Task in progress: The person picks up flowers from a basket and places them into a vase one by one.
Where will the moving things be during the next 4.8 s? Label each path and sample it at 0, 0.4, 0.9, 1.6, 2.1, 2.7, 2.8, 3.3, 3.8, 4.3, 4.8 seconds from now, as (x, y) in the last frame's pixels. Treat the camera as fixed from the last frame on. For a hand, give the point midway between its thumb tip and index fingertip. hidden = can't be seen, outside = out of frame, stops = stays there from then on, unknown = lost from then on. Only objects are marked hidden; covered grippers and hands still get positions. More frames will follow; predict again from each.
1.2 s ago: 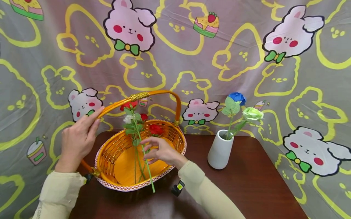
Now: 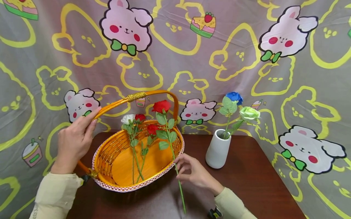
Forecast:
large red rose with light green stem: (169, 137) (189, 133) (206, 123) (215, 120) (229, 118) (244, 119) (248, 119) (258, 122) (268, 124) (274, 120) (273, 113)
white ceramic vase: (218, 150) (218, 150) (218, 150) (218, 150) (218, 150) (218, 150) (218, 150) (220, 149) (218, 150) (215, 151) (212, 153)
left hand: (97, 115) (97, 114) (97, 114) (95, 115) (129, 135) (205, 148) (208, 147) (215, 144) (214, 146) (213, 145) (211, 146)
right hand: (175, 172) (186, 163) (197, 151) (206, 147) (217, 147) (229, 148) (231, 149) (238, 148) (245, 147) (249, 141) (247, 134)

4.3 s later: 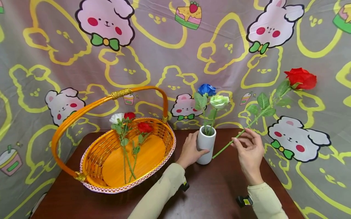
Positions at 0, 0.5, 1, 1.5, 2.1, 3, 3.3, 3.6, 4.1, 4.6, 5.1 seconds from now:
large red rose with light green stem: (263, 112) (262, 105) (265, 98) (268, 92) (254, 94) (235, 95) (234, 97) (231, 96) (236, 100) (230, 98) (226, 101)
left hand: (205, 140) (203, 141) (201, 143) (182, 132) (69, 118) (68, 121) stops
right hand: (239, 134) (237, 127) (237, 120) (237, 114) (229, 115) (218, 121) (217, 121) (216, 121) (215, 121) (215, 120) (211, 124)

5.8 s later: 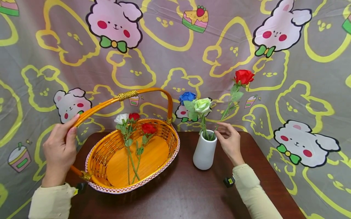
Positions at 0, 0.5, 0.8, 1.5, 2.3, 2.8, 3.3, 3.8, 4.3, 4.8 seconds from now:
right hand: (216, 128) (215, 128) (216, 128) (224, 129) (163, 137) (126, 141) (120, 153) (123, 152) (126, 147) (129, 139)

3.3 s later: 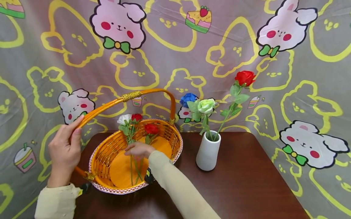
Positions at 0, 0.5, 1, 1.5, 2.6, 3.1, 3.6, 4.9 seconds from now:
small red rose with dark leaves: (132, 138) (132, 138) (132, 138) (134, 137) (156, 139) (166, 142) (177, 138) (268, 108)
right hand: (123, 153) (126, 153) (129, 148) (133, 140) (155, 150) (165, 157) (176, 155) (245, 119)

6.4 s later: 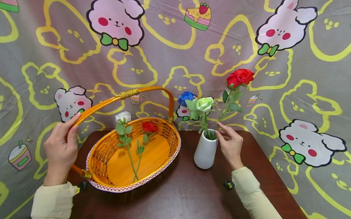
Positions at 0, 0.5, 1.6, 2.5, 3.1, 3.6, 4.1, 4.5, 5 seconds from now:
small red rose with dark leaves: (225, 109) (218, 112) (215, 119) (213, 121) stops
right hand: (217, 127) (214, 128) (214, 133) (228, 141) (183, 145) (143, 136) (129, 139) (126, 146) (124, 150)

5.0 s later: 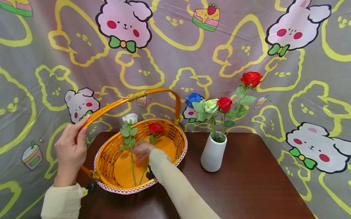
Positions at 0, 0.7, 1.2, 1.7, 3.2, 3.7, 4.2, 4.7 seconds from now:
white rose: (131, 143) (130, 138) (133, 136) (143, 146) (212, 140) (226, 134) (237, 131) (246, 127)
right hand: (131, 151) (128, 144) (130, 140) (139, 151) (200, 156) (215, 149) (225, 145) (227, 145)

